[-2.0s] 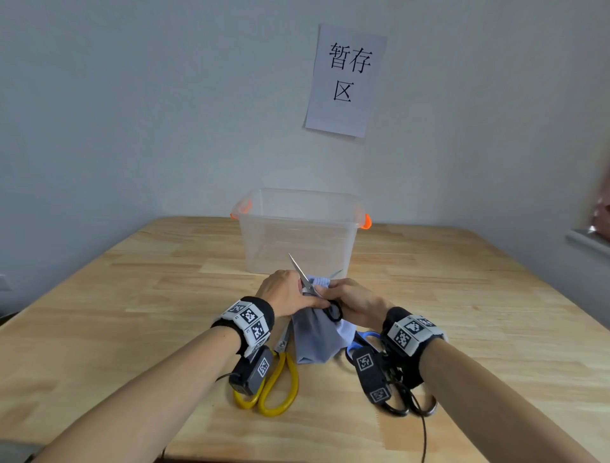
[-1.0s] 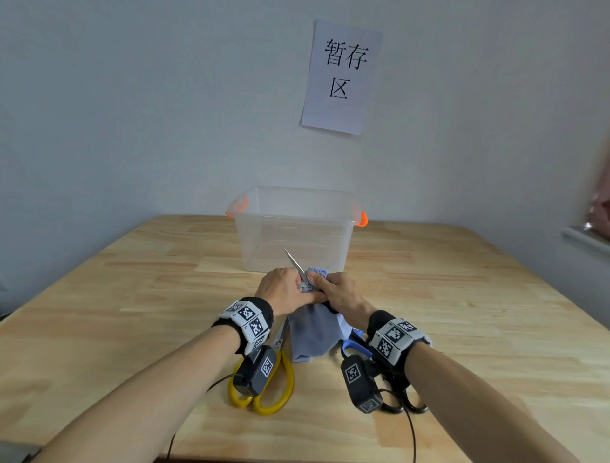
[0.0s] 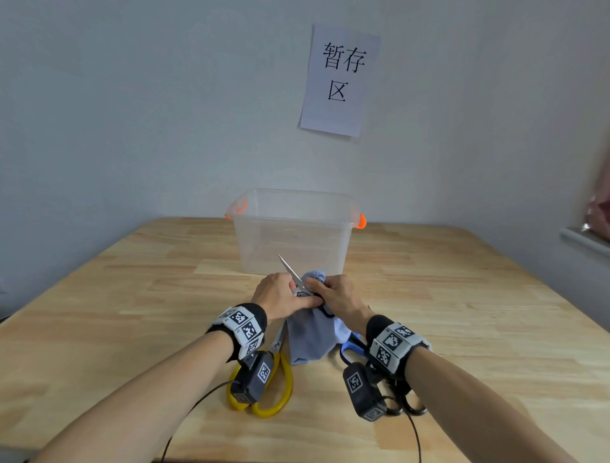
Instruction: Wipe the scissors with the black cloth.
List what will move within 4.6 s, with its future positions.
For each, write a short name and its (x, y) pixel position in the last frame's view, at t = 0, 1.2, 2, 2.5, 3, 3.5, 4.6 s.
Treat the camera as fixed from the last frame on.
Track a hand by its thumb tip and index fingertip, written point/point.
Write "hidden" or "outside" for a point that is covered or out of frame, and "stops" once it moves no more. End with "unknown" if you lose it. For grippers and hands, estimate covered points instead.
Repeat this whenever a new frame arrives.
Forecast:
right hand: (307, 280)/(316, 301) (304, 289)/(302, 293) (311, 275)/(302, 285) (309, 284)/(305, 289) (311, 281)/(316, 295) (321, 276)/(322, 291) (312, 279)/(307, 292)

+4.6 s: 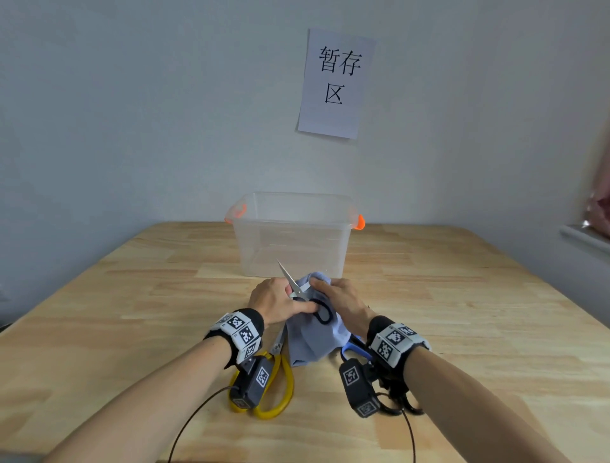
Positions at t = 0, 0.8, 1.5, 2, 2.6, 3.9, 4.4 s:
left hand: (318, 306)/(288, 301) (317, 304)/(286, 299) (311, 312)/(281, 309) (310, 303)/(275, 297) (312, 304)/(288, 300) (318, 307)/(300, 311) (318, 309)/(297, 309)
right hand: (311, 281)/(307, 294) (318, 275)/(309, 288) (322, 276)/(313, 289) (326, 281)/(325, 291) (316, 274)/(302, 286) (308, 282)/(306, 286) (315, 278)/(316, 287)

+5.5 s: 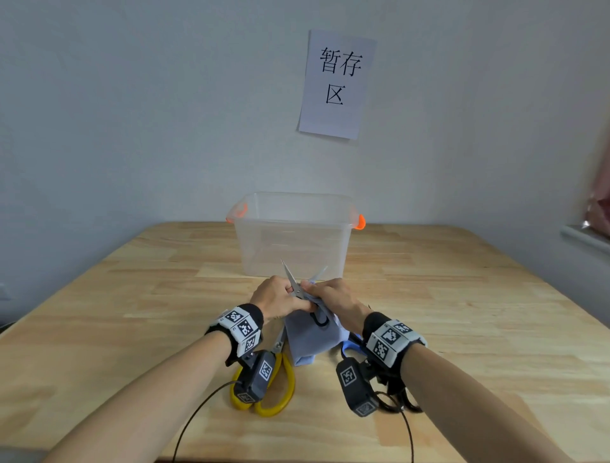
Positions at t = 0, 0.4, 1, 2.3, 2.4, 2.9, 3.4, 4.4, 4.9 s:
small black-handled scissors: (301, 292) (294, 288) (292, 279) (314, 282) (314, 283) (314, 286) (315, 292) stops
light blue-gray cloth: (314, 334) (316, 322) (320, 322) (311, 326) stops
left hand: (314, 308)/(299, 308) (315, 298)/(281, 294) (309, 290)/(282, 288) (330, 300)/(299, 290) (331, 303)/(300, 292) (330, 305)/(302, 296) (332, 310)/(300, 296) (326, 306)/(298, 300) (324, 305)/(296, 299)
right hand: (302, 283)/(300, 297) (324, 270)/(308, 289) (325, 281)/(334, 300) (327, 279)/(324, 285) (325, 280)/(327, 285) (318, 283)/(327, 288) (317, 283)/(325, 303) (315, 278)/(331, 301) (316, 277)/(333, 298)

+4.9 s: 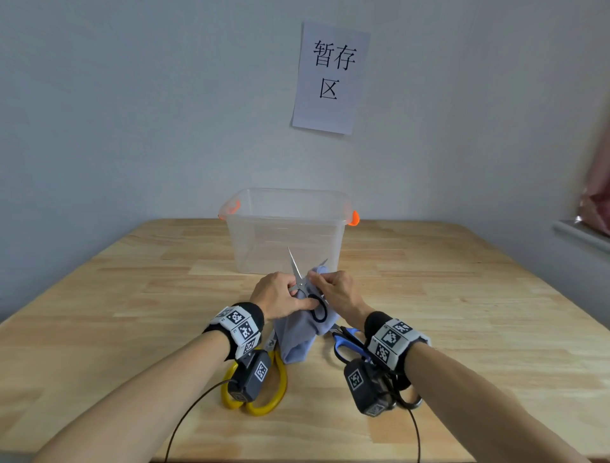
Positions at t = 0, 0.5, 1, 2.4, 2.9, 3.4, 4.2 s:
small black-handled scissors: (303, 288) (301, 286) (301, 285) (291, 288) (291, 276) (294, 268) (303, 263)
left hand: (317, 303)/(289, 297) (316, 302)/(286, 296) (315, 303)/(285, 296) (306, 305)/(276, 298) (309, 292)/(279, 288) (311, 285)/(289, 279) (303, 270)/(310, 276)
right hand: (310, 274)/(326, 296) (312, 269)/(325, 291) (310, 269)/(324, 291) (305, 273)/(318, 285) (323, 282)/(328, 299) (321, 287)/(315, 295) (318, 291)/(325, 286)

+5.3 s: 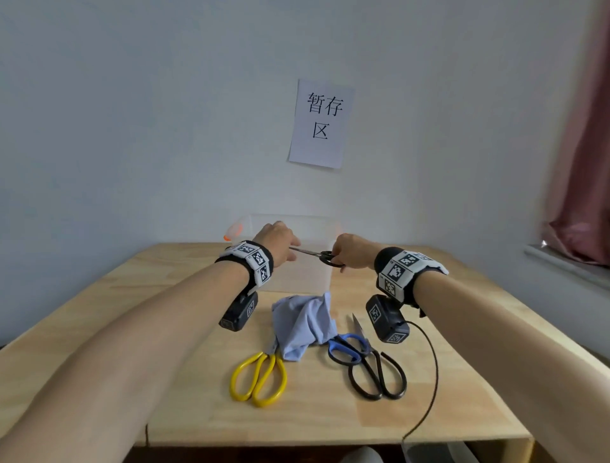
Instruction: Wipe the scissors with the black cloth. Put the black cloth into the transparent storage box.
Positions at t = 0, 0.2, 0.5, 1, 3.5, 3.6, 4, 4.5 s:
small black-handled scissors: (317, 255) (314, 238) (309, 212) (300, 203) (299, 280) stops
left hand: (294, 253)/(295, 243) (294, 237)/(288, 242) (292, 210)/(289, 215) (286, 203)/(283, 206) (266, 231)/(266, 234) (267, 228)/(268, 232) (272, 224)/(278, 228) (289, 242)/(294, 246)
right hand: (335, 257)/(341, 266) (330, 241)/(337, 249) (322, 212)/(328, 216) (310, 206)/(314, 207) unknown

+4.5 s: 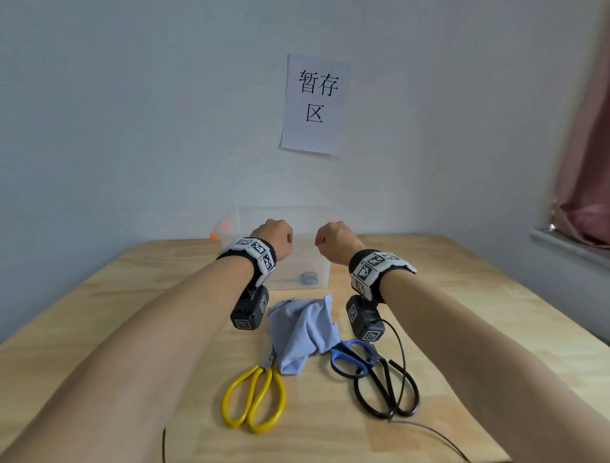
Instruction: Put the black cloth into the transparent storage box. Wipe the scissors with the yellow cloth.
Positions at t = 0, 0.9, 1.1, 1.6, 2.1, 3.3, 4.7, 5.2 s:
light blue-gray cloth: (301, 329) (301, 329) (301, 329) (300, 329) (303, 324) (311, 312) (306, 320) (306, 326)
yellow-handled scissors: (259, 388) (259, 388) (259, 388) (266, 387) (260, 362) (298, 285) (292, 293) (298, 302)
left hand: (283, 242)/(290, 246) (278, 371)/(271, 357) (281, 379)/(266, 363) (284, 388)/(251, 376) (277, 366)/(251, 361) (302, 286)/(301, 280) (291, 287)/(283, 288) (296, 297)/(290, 296)
right hand: (328, 244)/(316, 247) (322, 309)/(339, 301) (319, 318)/(337, 316) (322, 310)/(338, 316) (337, 296)/(342, 297) (320, 259)/(326, 272) (306, 279)/(305, 286) (303, 289)/(297, 294)

